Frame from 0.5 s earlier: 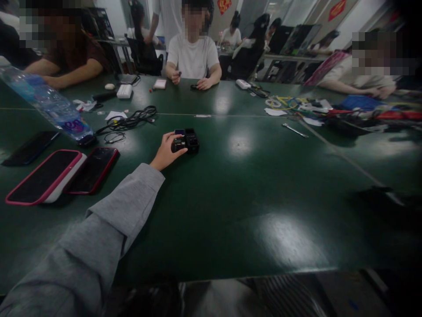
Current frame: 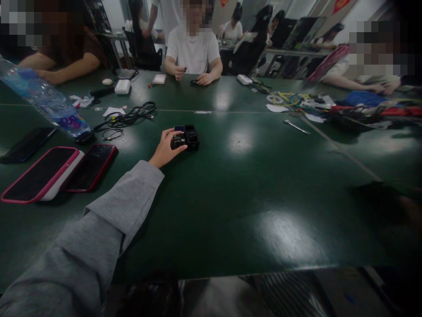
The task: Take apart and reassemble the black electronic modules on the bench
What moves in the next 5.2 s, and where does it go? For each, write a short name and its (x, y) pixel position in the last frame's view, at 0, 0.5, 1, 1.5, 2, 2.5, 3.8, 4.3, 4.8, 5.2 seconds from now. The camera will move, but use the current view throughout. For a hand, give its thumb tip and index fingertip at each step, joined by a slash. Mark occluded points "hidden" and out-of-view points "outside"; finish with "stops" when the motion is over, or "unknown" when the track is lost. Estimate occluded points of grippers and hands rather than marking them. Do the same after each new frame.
green circuit board module: hidden (333, 171) (175, 172) (179, 171) stops
black module casing: (349, 186) (329, 178) (176, 176) (180, 175) stops
green circuit board module: (179, 138) (179, 138) (179, 138) (179, 138) (179, 138) (179, 138) (179, 138) (179, 138) (188, 139) (196, 140)
black module casing: (192, 137) (192, 137) (192, 137) (192, 137) (199, 141) (203, 140) (215, 152) (277, 173) (391, 211) (391, 211)
left hand: (186, 148)/(182, 134) (186, 148)/(182, 134) (187, 148)/(182, 134) (182, 139)/(182, 133) (187, 147)/(184, 135) (188, 150)/(185, 136) (187, 148)/(184, 136) (183, 141)/(182, 133) (182, 140)/(184, 135) (186, 149)/(189, 139)

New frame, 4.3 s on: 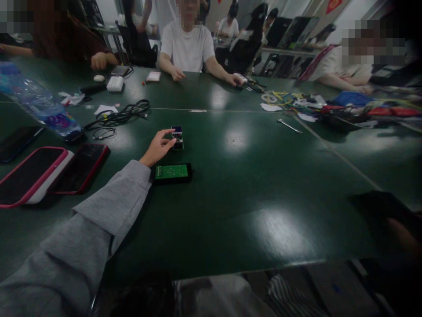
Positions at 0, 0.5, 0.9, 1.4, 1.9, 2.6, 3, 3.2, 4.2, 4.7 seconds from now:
green circuit board module: (177, 138) (179, 138) (187, 140) (195, 142) (199, 142) (202, 140) (200, 139) (201, 140) hidden hidden
black module casing: (267, 171) (370, 206) (370, 206) (370, 206) (370, 206) hidden hidden hidden hidden hidden
left hand: (176, 141)/(175, 132) (174, 139)/(176, 134) (179, 148)/(182, 138) (179, 147)/(180, 138) (179, 147)/(180, 139) (179, 147)/(181, 139) (179, 147)/(181, 140) (179, 147)/(181, 141) (179, 148)/(182, 144) (179, 149)/(182, 145)

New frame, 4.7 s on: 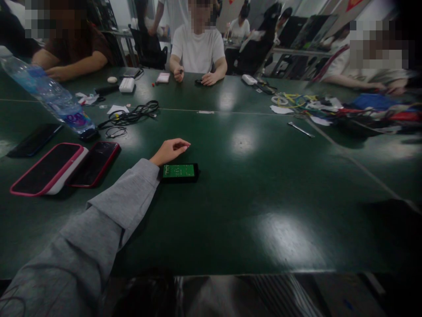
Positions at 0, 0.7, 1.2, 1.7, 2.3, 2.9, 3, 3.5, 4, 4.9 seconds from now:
green circuit board module: hidden (253, 138) (208, 134) (206, 142) (206, 142) (205, 142) (205, 142) (205, 142) (206, 143) (202, 142)
black module casing: hidden (243, 149) (207, 143) (206, 146) (205, 145) (204, 145) stops
left hand: (187, 149)/(190, 146) (187, 145)/(189, 141) (189, 148)/(193, 136) (190, 150)/(193, 140) (190, 150)/(193, 140) (190, 151)/(193, 141) (189, 151)/(193, 141) (194, 158)/(194, 142) (195, 158)/(196, 137) (194, 158)/(192, 139)

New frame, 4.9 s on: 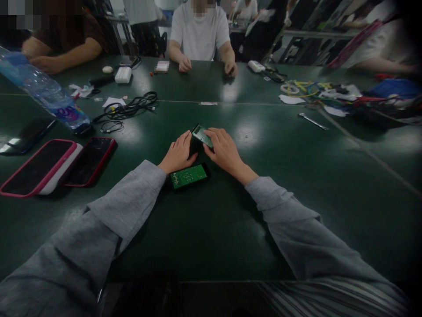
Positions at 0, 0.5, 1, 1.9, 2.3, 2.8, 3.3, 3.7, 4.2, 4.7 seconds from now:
left hand: (195, 154)/(192, 133) (196, 155)/(192, 139) (196, 155)/(194, 142) (196, 154)/(194, 142) (196, 154)/(194, 143) (195, 154)/(193, 143) (195, 155)/(192, 143) (195, 155)/(191, 141) (196, 154)/(189, 137) (195, 154)/(196, 132)

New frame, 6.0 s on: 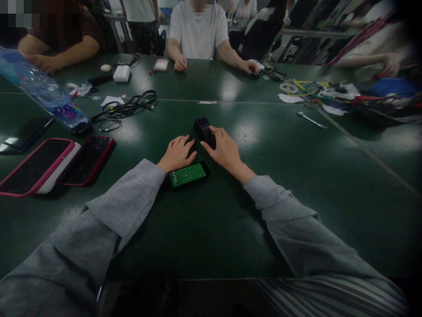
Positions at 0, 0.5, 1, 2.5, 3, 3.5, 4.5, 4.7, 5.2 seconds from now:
black module casing: (205, 131) (210, 129) (217, 128) (215, 129) (217, 123) (237, 115) (232, 127) stops
right hand: (203, 142)/(209, 127) (208, 140)/(215, 125) (211, 137)/(222, 125) (211, 138)/(222, 125) (214, 134)/(224, 120) (232, 125)/(246, 113) (227, 131)/(237, 117) (213, 141)/(213, 127) (214, 140)/(210, 129)

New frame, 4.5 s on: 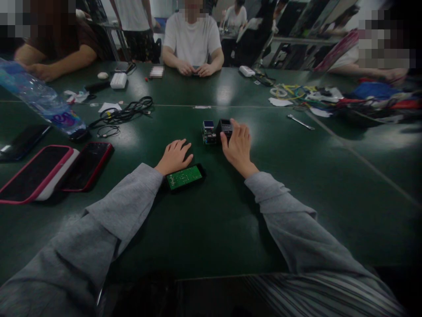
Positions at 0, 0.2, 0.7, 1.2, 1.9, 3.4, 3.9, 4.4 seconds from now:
black module casing: (186, 180) (186, 180) (186, 180) (186, 180) (183, 178) (189, 151) (184, 135) (185, 136)
left hand: (192, 156)/(190, 145) (191, 156)/(190, 144) (191, 156)/(190, 145) (190, 157)/(190, 144) (187, 144)/(190, 140) (186, 137)/(184, 146) (181, 136)/(178, 134) (186, 141)/(180, 129)
right hand: (221, 135)/(230, 121) (208, 144)/(208, 131) (209, 143)/(205, 133) (198, 156)/(189, 160) (181, 183)/(180, 171) (189, 158)/(193, 144) (183, 137)/(188, 129) (187, 134)/(190, 130)

